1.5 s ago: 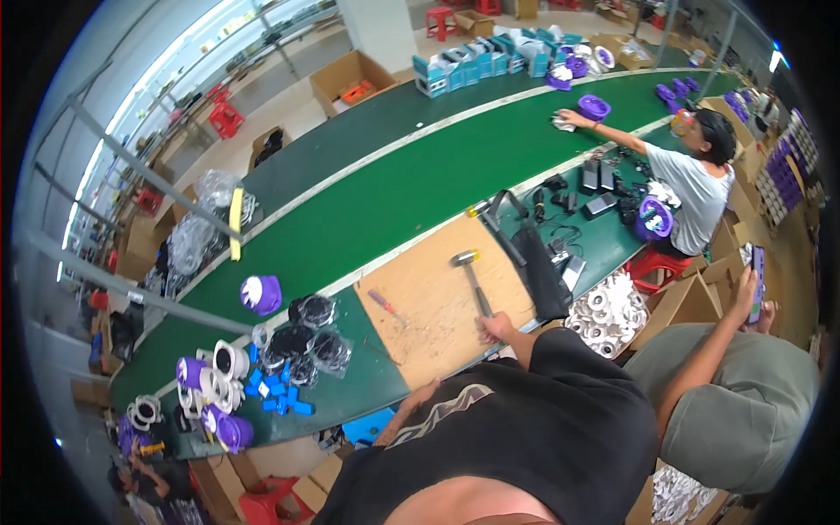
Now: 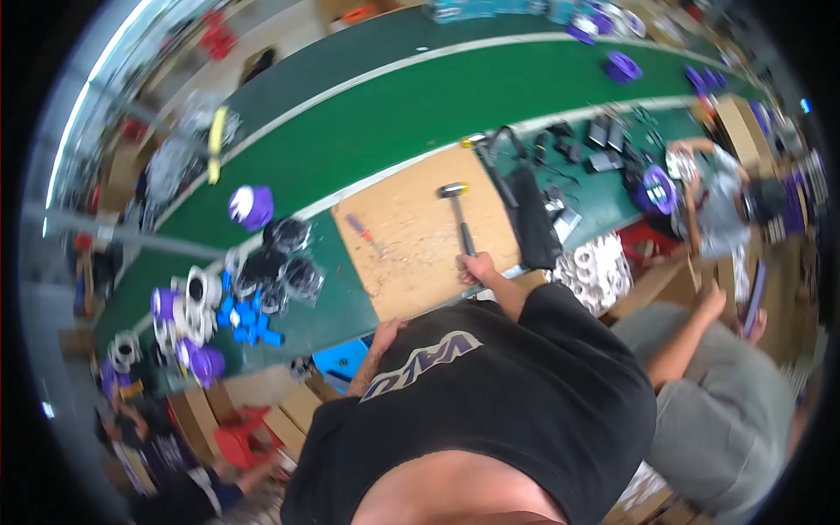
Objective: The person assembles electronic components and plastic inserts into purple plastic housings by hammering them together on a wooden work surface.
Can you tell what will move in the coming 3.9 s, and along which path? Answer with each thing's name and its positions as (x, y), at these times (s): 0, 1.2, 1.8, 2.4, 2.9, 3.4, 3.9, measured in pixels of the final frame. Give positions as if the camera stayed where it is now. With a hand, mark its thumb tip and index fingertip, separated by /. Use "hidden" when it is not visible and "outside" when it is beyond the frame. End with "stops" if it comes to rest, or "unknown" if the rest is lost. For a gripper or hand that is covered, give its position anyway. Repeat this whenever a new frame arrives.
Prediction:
purple plastic housing: (255, 207) (255, 207) (255, 207) (255, 207) (255, 207) (274, 177) (276, 178)
white plastic fan impeller: (241, 203) (241, 203) (241, 203) (241, 203) (241, 203) (255, 165) (257, 163)
left hand: (401, 316)/(406, 326) (397, 315)/(403, 326) (397, 322)/(403, 330) (342, 295)/(351, 293) (295, 206)/(306, 200) (287, 205)/(289, 199) (281, 202)/(285, 195)

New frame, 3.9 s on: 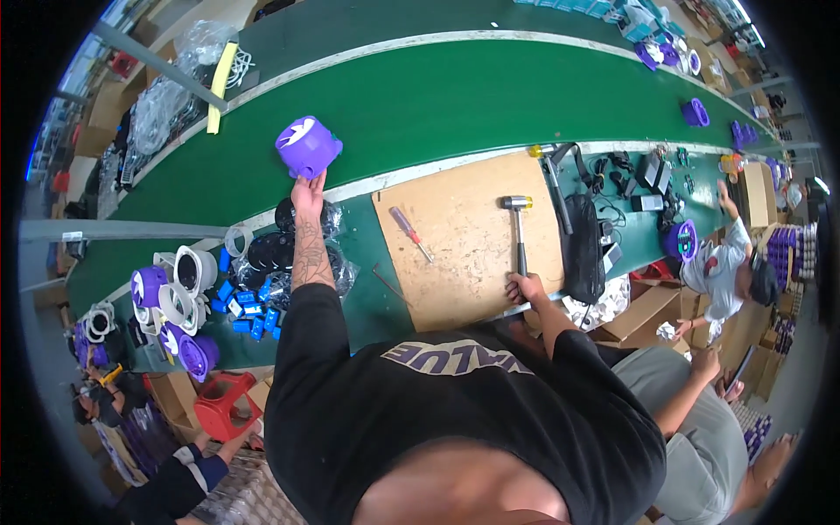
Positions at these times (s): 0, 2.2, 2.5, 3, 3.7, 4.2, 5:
yellow-faced mallet with black grip: (518, 232) (527, 241) (536, 251) (539, 255) (543, 261) (552, 252) (549, 216)
red-handled screwdriver: (409, 232) (523, 238) (514, 262) (479, 211) (497, 224) (498, 228) (437, 231)
purple plastic housing: (310, 148) (484, 229) stops
green circuit board: hidden (527, 233) (529, 255) stops
left hand: (301, 171)/(308, 162) (514, 252)/(523, 240) (515, 271)/(523, 259) (485, 212)/(483, 204) (499, 229)/(494, 218) (499, 230)/(495, 221) (428, 215)/(430, 215)
right hand: (512, 274)/(510, 287) (517, 273)/(526, 281) (526, 280)/(534, 290) (527, 283)/(536, 293) (548, 296)/(554, 292) (551, 296)/(562, 293) (555, 248)/(564, 245)

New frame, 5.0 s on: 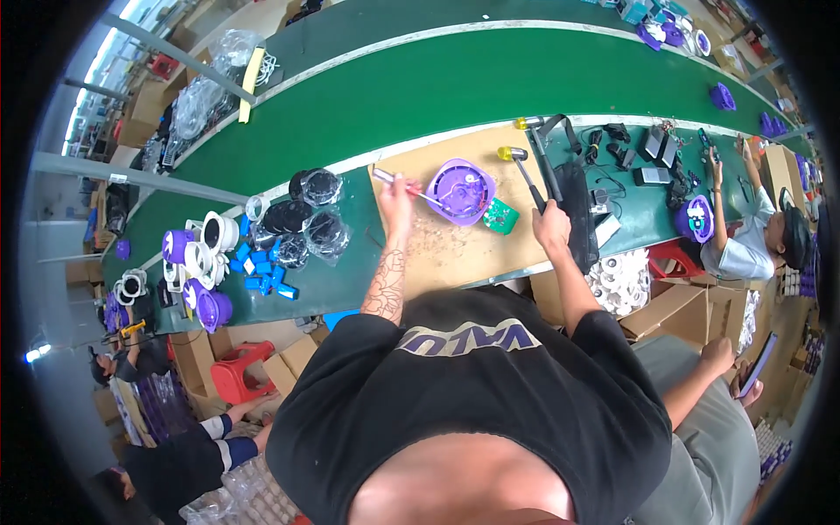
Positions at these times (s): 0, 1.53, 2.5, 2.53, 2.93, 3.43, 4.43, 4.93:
yellow-faced mallet with black grip: (528, 179) (516, 190) (516, 190) (516, 190) (516, 190) (516, 190) (516, 190) (510, 182)
red-handled screwdriver: (411, 189) (433, 217) stops
purple plastic housing: (461, 192) (480, 201) (473, 188) (476, 188) (489, 194) (494, 190) (449, 73) (449, 73)
white plastic fan impeller: hidden (465, 210) (393, 219) (392, 213) (382, 147) (389, 93) stops
green circuit board: (500, 217) hidden (520, 205) (521, 204) (527, 210) (531, 200) (487, 86) (487, 86)
left hand: (404, 177)/(409, 177) (467, 206)/(452, 179) (370, 217)/(373, 205) (366, 215)/(369, 203) (363, 144)/(350, 143) (358, 143)/(352, 140) (383, 248)/(382, 259) (410, 279)/(406, 269)
right hand: (538, 211)/(549, 210) (485, 221)/(487, 212) (475, 219)/(480, 206) (472, 221)/(482, 209) (499, 211)/(498, 223) (493, 198)/(491, 194) (458, 193)/(458, 195) (493, 213)/(507, 213)

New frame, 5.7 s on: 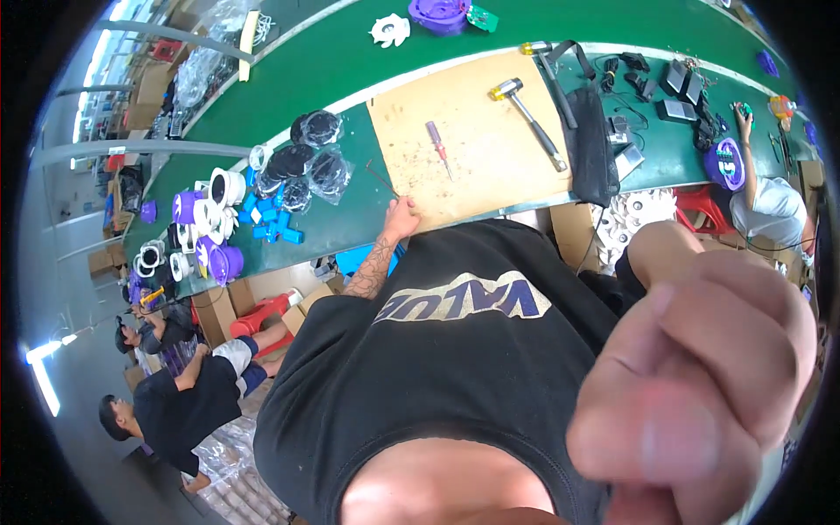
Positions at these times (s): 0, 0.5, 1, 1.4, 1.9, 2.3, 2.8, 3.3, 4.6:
left hand: (418, 216)/(411, 204) (424, 223)/(411, 203) (421, 221)/(407, 202) (424, 214)/(408, 203) (422, 213)/(409, 205) (423, 215)/(419, 225) (406, 200)/(414, 223) (407, 198)/(414, 222) (412, 201)/(421, 223)
right hand: (518, 272)/(509, 236) (515, 183)/(532, 183) (517, 183)/(525, 195) (525, 188)/(521, 193) (529, 186)/(523, 195) (531, 178)/(525, 195) (531, 179)/(527, 198) (533, 176)/(529, 199) (535, 174)/(534, 196)

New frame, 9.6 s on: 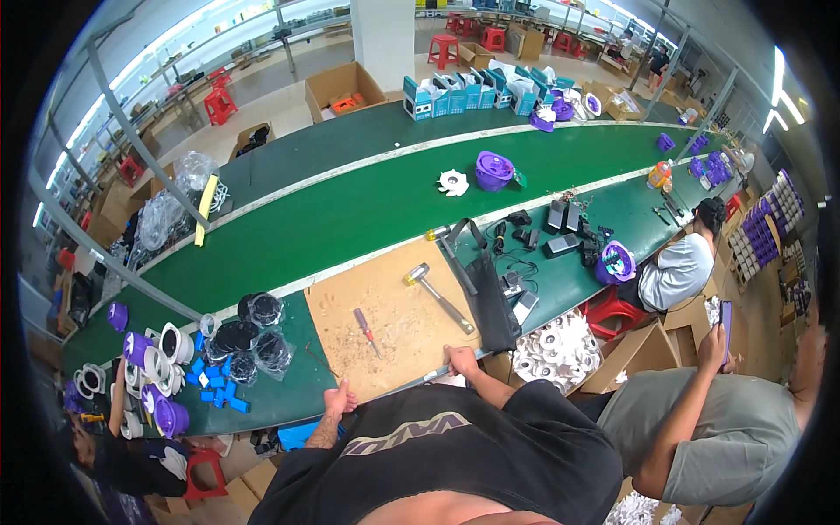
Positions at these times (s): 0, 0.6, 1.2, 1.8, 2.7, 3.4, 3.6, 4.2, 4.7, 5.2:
right hand: (448, 346)/(447, 362) (447, 347)/(447, 363) (449, 342)/(451, 359) (452, 339)/(454, 356) (452, 340)/(454, 357) (453, 343)/(452, 358) (450, 347)/(450, 360) (448, 352)/(450, 361) (436, 357)/(449, 363) (433, 356)/(448, 364)

